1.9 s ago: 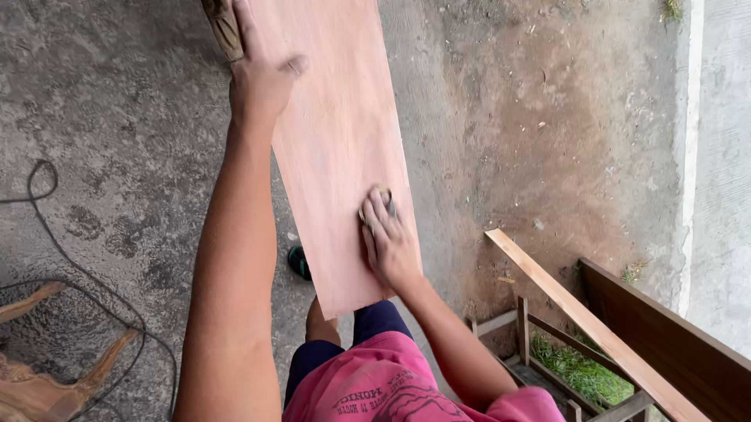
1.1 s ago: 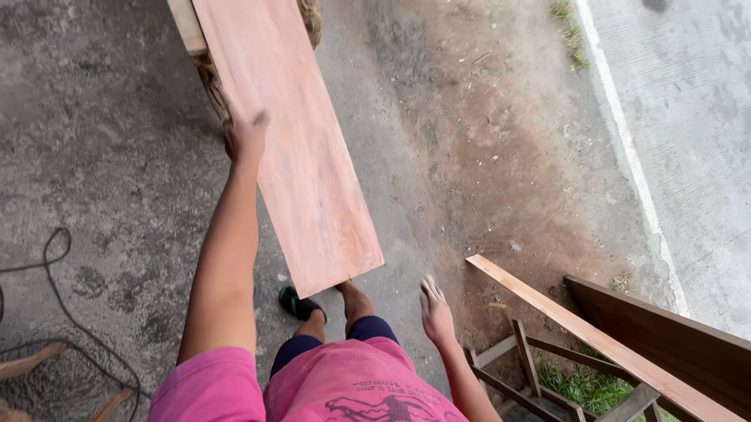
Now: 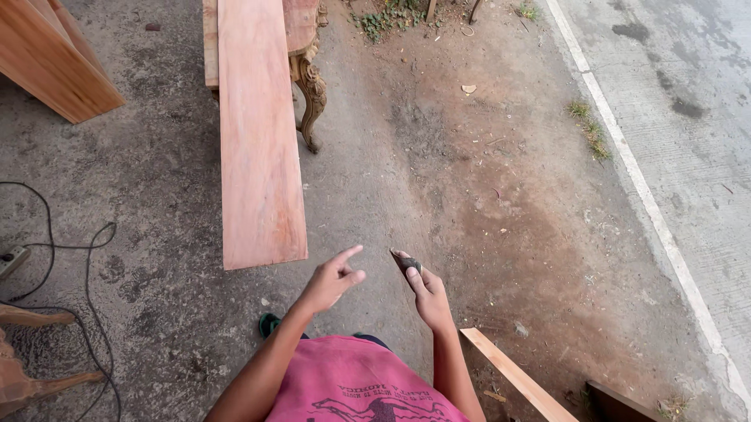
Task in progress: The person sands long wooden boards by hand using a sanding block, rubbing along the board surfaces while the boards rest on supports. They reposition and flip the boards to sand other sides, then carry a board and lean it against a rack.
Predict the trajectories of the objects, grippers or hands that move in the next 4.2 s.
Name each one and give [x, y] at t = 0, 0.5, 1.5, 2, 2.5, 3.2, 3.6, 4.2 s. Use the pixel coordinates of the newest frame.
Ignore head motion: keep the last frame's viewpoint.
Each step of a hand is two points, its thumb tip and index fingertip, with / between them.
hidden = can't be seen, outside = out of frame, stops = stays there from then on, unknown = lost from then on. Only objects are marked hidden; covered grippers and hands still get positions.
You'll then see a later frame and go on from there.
worn folded sandpaper pad: [406, 264] [430, 248] [287, 179] [275, 86] [278, 87] [285, 159] [283, 167] [272, 41]
left hand: [359, 276]/[357, 249] [410, 241]/[411, 233] [262, 225]/[245, 227] [297, 278]/[277, 297] [283, 264]/[294, 268] [249, 262]/[247, 272] [252, 267]/[258, 273] [261, 270]/[236, 287]
right hand: [416, 273]/[409, 261] [435, 246]/[423, 239] [294, 187]/[279, 180] [272, 108]/[265, 101] [271, 101]/[262, 97] [292, 175]/[275, 166] [290, 174]/[274, 165] [267, 58]/[261, 52]

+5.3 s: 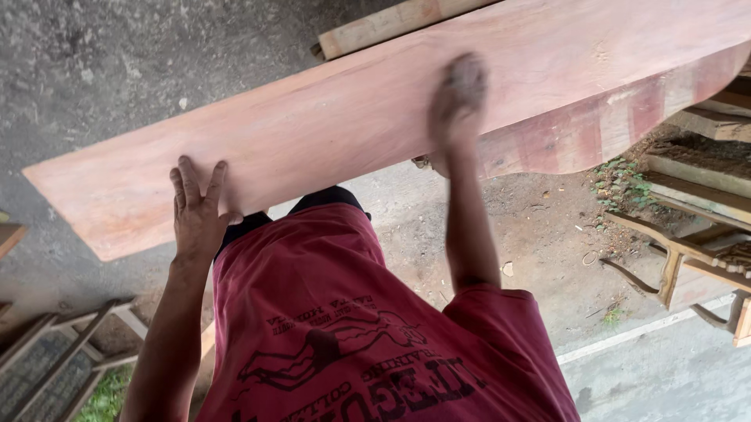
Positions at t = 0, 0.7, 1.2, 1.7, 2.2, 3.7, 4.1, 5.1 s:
worn folded sandpaper pad: [466, 80] [492, 65] [306, 125] [356, 99] [365, 77] [411, 130] [478, 129] [368, 153]
left hand: [242, 219]/[224, 163] [212, 208]/[155, 184] [114, 218]/[88, 207] [133, 218]/[122, 214] [118, 222]/[108, 219] [395, 49]/[405, 5] [414, 45]/outside unknown
right hand: [450, 85]/[450, 54] [464, 60]/[488, 40] [296, 116]/[296, 92] [316, 92]/[330, 68] [334, 80]/[339, 52] [398, 139]/[412, 119] [451, 137]/[471, 123] [355, 165]/[370, 147]

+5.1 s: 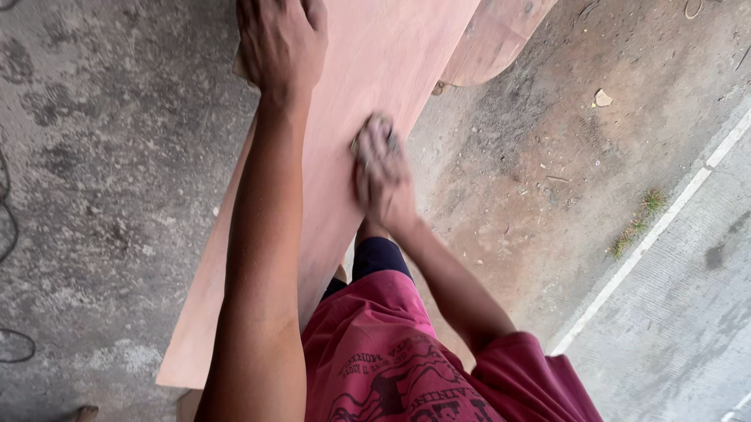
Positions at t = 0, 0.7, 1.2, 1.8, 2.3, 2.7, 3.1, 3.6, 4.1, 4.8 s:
worn folded sandpaper pad: [373, 137] [362, 175] outside outside outside outside outside outside outside outside
right hand: [372, 158]/[370, 130] [363, 180]/[357, 151] outside outside outside outside outside outside outside outside

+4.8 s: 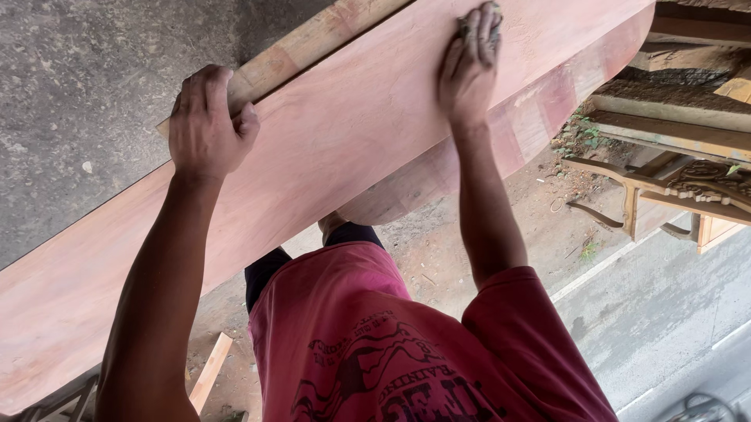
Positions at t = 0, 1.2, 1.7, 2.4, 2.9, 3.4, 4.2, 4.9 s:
worn folded sandpaper pad: [480, 27] hidden [384, 133] [500, 87] [526, 26] [537, 2] outside outside
left hand: [243, 105]/[223, 72] [224, 102]/[214, 71] [230, 91]/[219, 61] [217, 74]/[201, 45] outside outside outside outside
right hand: [436, 53]/[442, 27] outside [379, 139]/[387, 112] [490, 86]/[508, 61] [537, 29]/[539, 3] [542, 2]/outside outside outside

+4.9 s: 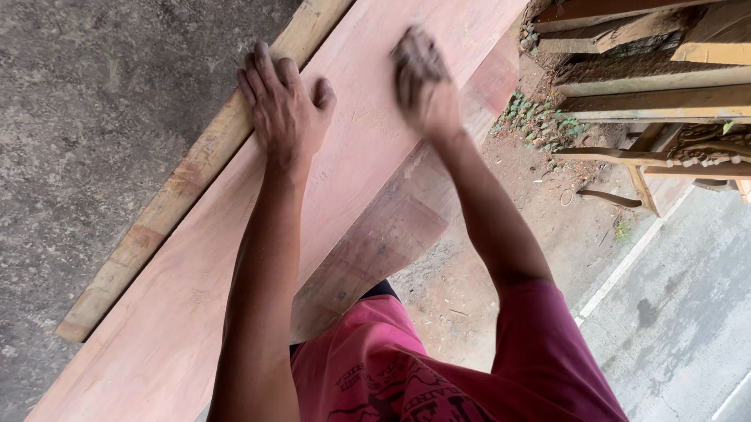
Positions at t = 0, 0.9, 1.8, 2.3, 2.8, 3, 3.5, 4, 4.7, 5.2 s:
worn folded sandpaper pad: [417, 52] [390, 91] [419, 39] [407, 53] [431, 51] [387, 102] [368, 48] [503, 38] [507, 42] [463, 84]
left hand: [319, 78]/[280, 65] [321, 83]/[286, 72] [319, 79]/[285, 69] [319, 80]/[285, 71] [320, 80]/[287, 71] [319, 80]/[285, 69] [301, 77]/[284, 69] stops
right hand: [407, 60]/[403, 34] [385, 91]/[385, 65] [412, 55]/[408, 29] [400, 65]/[400, 39] [414, 77]/[406, 52] [397, 91]/[395, 61] [361, 63]/[357, 40] [462, 75]/[462, 71] [480, 68]/[478, 70] [465, 78]/[461, 63]

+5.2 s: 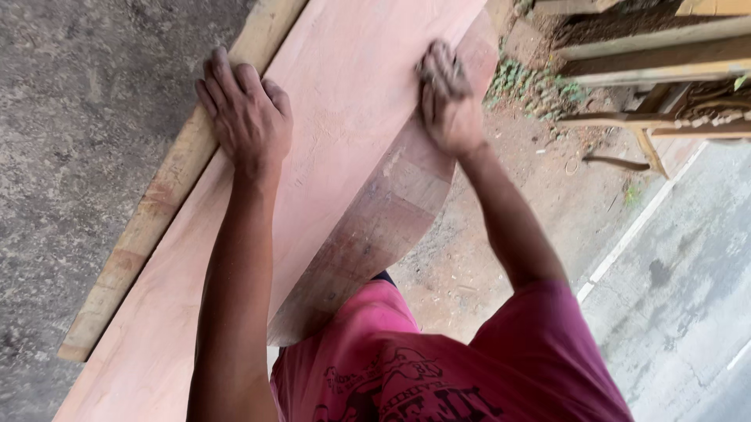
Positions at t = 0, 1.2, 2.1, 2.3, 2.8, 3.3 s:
worn folded sandpaper pad: [441, 68] [381, 255] [545, 207] [548, 190] [611, 75] outside
left hand: [264, 81]/[248, 78] [257, 59]/[237, 53] [241, 52]/[222, 49] [237, 59]/[220, 57] [231, 87]/[223, 92] [228, 84]/[205, 76]
right hand: [443, 62]/[438, 45] [387, 266]/[374, 247] [539, 212]/[527, 215] [551, 194]/[539, 197] [589, 88]/[580, 71] outside

